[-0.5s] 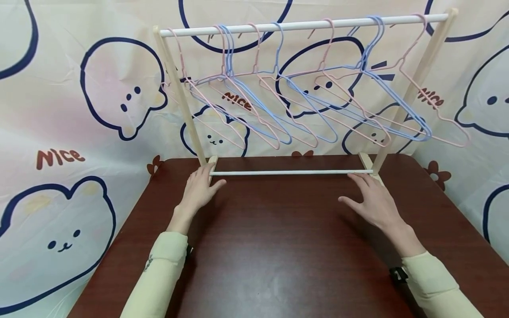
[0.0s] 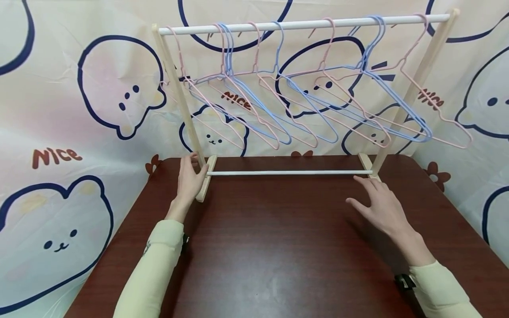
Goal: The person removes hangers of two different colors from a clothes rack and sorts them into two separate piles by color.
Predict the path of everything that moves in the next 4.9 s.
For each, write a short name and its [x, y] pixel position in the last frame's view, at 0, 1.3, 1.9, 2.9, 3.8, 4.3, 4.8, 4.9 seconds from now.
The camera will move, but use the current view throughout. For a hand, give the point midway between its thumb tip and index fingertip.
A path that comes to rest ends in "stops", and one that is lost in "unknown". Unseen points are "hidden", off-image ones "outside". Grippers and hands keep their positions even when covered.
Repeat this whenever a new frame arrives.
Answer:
right hand: [346, 188] [368, 183] [392, 169] [430, 139] [443, 130] [428, 133] [430, 133] [433, 133]

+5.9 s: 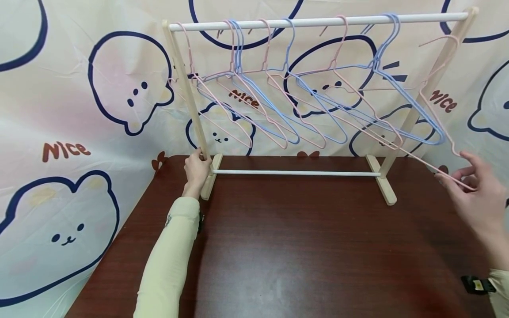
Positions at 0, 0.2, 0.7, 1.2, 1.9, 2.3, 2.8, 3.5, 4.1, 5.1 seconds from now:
pink wire hanger: [410, 124] [403, 133] [389, 155] [374, 171] [355, 190] [343, 203] [344, 214] [343, 220] stops
right hand: [443, 165] [441, 173] [427, 192] [414, 205] [402, 219] [392, 227] [391, 238] [387, 248] [389, 239] [405, 185]

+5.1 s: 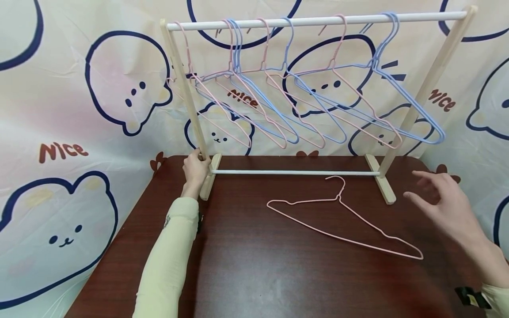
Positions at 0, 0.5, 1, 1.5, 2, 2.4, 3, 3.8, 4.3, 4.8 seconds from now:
blue wire hanger: [377, 98] [377, 98] [377, 98] [377, 98] [376, 99] [376, 99] [385, 94] [409, 95] [406, 113] [384, 137]
right hand: [404, 184] [426, 160] [432, 139] [424, 132] [421, 128] [421, 129] [428, 129] [451, 140] [450, 157] [435, 173]

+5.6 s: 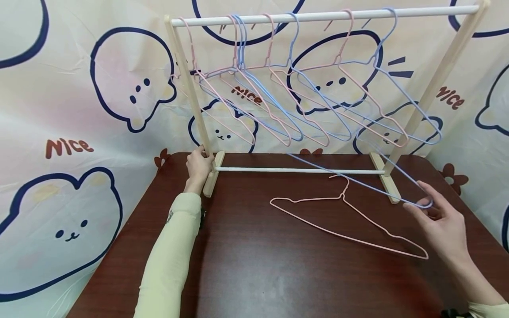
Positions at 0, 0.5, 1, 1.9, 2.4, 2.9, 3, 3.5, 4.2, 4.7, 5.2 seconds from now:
blue wire hanger: [352, 162] [325, 180] [291, 199] [259, 219] [254, 225] stops
right hand: [407, 195] [381, 206] [345, 213] [308, 231] [299, 240] [303, 235] [305, 233] [311, 224] [350, 186] [372, 170] [410, 148]

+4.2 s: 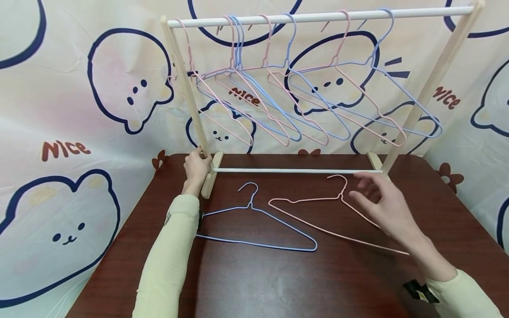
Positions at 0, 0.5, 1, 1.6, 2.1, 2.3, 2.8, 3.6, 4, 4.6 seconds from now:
blue wire hanger: [373, 94] [373, 94] [373, 94] [373, 94] [373, 94] [372, 94] [374, 95] [388, 87] [392, 97] [375, 128]
right hand: [348, 186] [370, 170] [408, 148] [416, 128] [410, 122] [409, 120] [413, 119] [426, 121] [427, 133] [404, 159]

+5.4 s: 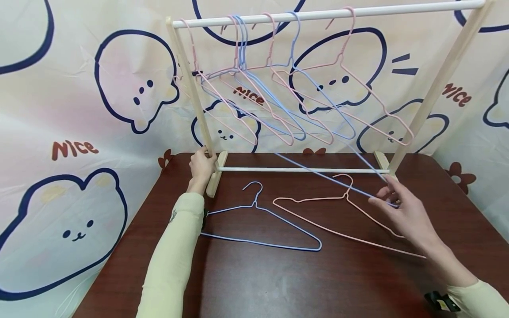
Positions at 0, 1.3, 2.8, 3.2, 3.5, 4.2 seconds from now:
blue wire hanger: [332, 156] [264, 210] [257, 225] stops
right hand: [370, 187] [300, 221] [305, 219] [319, 199] [333, 185] [365, 149]

